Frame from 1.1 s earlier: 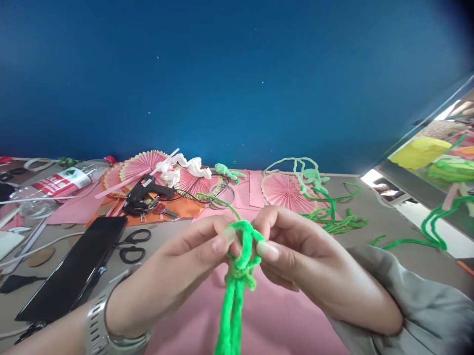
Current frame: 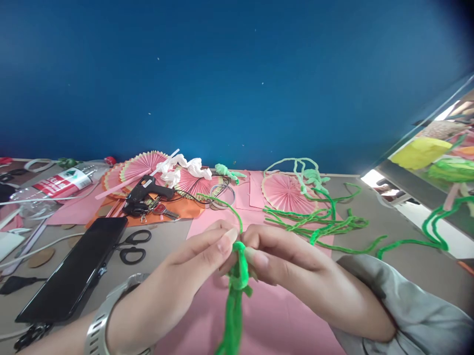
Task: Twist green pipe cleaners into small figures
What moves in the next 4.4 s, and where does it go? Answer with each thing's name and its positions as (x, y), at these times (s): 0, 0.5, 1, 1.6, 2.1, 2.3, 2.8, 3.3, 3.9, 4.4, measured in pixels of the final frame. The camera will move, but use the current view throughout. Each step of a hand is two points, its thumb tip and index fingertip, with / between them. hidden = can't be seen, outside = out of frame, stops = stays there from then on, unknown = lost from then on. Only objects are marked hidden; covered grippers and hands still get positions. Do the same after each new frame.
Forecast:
bright green looped pipe cleaner figure: (238, 280) (244, 288) (248, 270) (248, 302) (242, 253) (232, 244) (223, 251) (230, 261) (227, 243) (230, 239)
left hand: (229, 237)/(246, 269) (237, 250)/(248, 287) (261, 296)/(266, 277) (240, 263)/(270, 310) (248, 248)/(255, 241) (233, 236)/(242, 244) (224, 236)/(236, 252) (242, 256)/(237, 268) (236, 239)/(237, 246) (233, 244)/(228, 254)
right hand: (247, 250)/(257, 276) (242, 256)/(243, 281) (259, 260)/(262, 286) (266, 271)/(281, 310) (254, 214)/(255, 235) (243, 217)/(244, 233) (230, 233)/(236, 242) (238, 230)/(238, 234) (241, 228)/(236, 218) (241, 226)/(232, 221)

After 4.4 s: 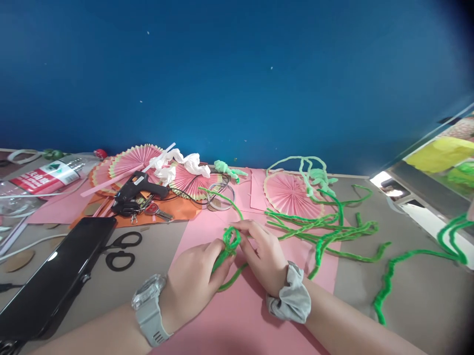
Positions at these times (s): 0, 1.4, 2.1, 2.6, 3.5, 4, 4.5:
bright green looped pipe cleaner figure: (227, 248) (225, 264) (213, 263) (230, 245) (218, 242) (223, 241) (221, 237)
left hand: (230, 255)/(224, 265) (228, 244)/(226, 248) (220, 236)/(212, 247) (229, 245)/(235, 251) (219, 233)/(227, 238) (223, 239)/(223, 252) (227, 243)/(227, 252)
right hand: (240, 233)/(231, 227) (238, 242)/(234, 247) (230, 245)/(233, 263) (240, 234)/(240, 223) (229, 238)/(231, 237) (231, 244)/(229, 252) (237, 243)/(233, 248)

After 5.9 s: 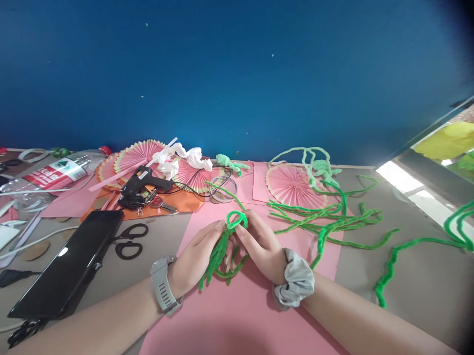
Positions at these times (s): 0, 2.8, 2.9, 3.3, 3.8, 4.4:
bright green looped pipe cleaner figure: (225, 236) hidden (204, 215) (219, 222) (218, 223) (226, 219)
olive green pipe cleaner: hidden (233, 211) (233, 209) (239, 227) (229, 224) (244, 242)
right hand: (236, 227)/(235, 231) (239, 221)/(234, 216) (238, 220)/(232, 206) (233, 227)/(229, 227) (235, 223)/(232, 234) (232, 233)/(235, 245)

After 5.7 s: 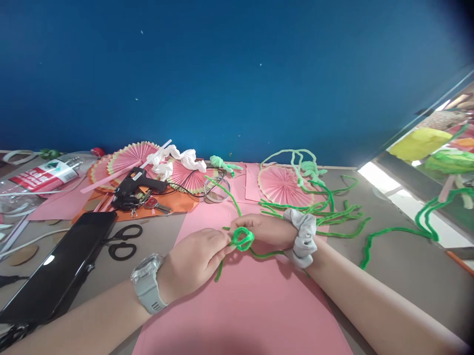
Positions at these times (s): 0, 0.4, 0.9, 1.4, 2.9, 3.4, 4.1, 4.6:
bright green looped pipe cleaner figure: (240, 240) (248, 266) (216, 219) (236, 257) (222, 262) (213, 213) (221, 218) (222, 229)
olive green pipe cleaner: (263, 256) (274, 264) (252, 280) hidden (226, 240) (218, 225) (215, 220) (230, 224)
left hand: (231, 248)/(230, 259) (239, 270)/(238, 283) (213, 220)/(210, 236) (223, 248)/(215, 271) (214, 256)/(205, 275) (204, 215)/(199, 227) (205, 215)/(198, 236) (211, 232)/(207, 247)
right hand: (232, 238)/(238, 245) (233, 250)/(242, 260) (229, 230)/(215, 218) unknown

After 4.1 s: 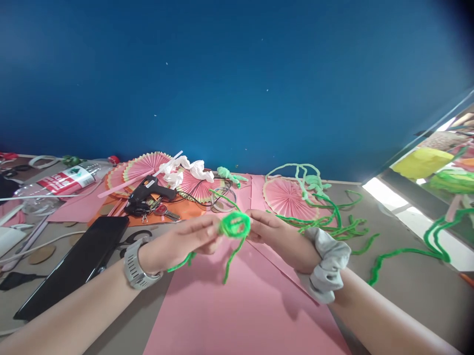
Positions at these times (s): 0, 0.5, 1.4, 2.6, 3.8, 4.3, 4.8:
bright green looped pipe cleaner figure: (233, 226) (231, 238) (236, 225) (233, 221) (222, 215) (230, 220) (228, 220)
olive green pipe cleaner: (225, 228) (239, 233) (231, 229) (240, 228) (239, 224) (239, 221) (241, 225)
left hand: (218, 223)/(211, 243) (221, 240)/(215, 254) (224, 230)/(232, 241) (230, 233)/(240, 229) (221, 222)/(221, 237) (225, 226)/(228, 244) (226, 227)/(229, 244)
right hand: (244, 214)/(245, 230) (244, 227)/(242, 233) (246, 225)/(249, 235) (250, 215)/(252, 228) (256, 213)/(258, 227) (253, 209)/(255, 222) (256, 211)/(254, 220)

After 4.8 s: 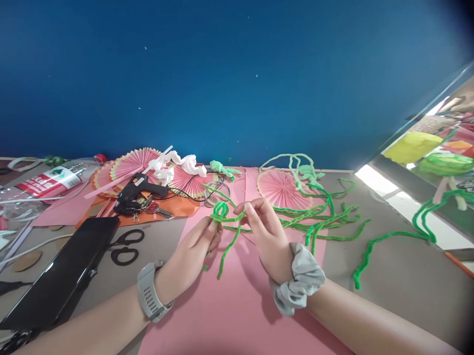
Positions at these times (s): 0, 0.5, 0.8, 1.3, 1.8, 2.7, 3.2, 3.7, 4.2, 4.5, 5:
bright green looped pipe cleaner figure: (219, 215) (225, 219) (221, 221) (220, 219) (221, 218) (219, 220) (218, 219) (218, 218) (217, 221) (217, 231) (215, 232)
olive green pipe cleaner: (233, 219) (230, 226) (222, 223) (219, 223) (219, 224) (218, 224) (217, 225) (217, 223) (217, 226) (218, 228) (216, 230)
left hand: (218, 222)/(221, 239) (220, 225)/(221, 247) (218, 224)/(221, 245) (218, 224)/(222, 243) (220, 227)/(226, 218) (223, 230)/(229, 232) (217, 226)/(220, 240) (214, 224)/(220, 238) (213, 218)/(214, 239) (217, 225)/(220, 249) (211, 221)/(223, 246)
right hand: (247, 204)/(246, 213) (240, 215)/(240, 215) (230, 227)/(229, 225) (228, 233)/(223, 231) (232, 232)/(227, 231) (230, 226)/(230, 228) (231, 227)/(229, 229) (229, 227)/(232, 232) (229, 226)/(233, 227) (228, 223)/(233, 221) (225, 225)/(233, 229)

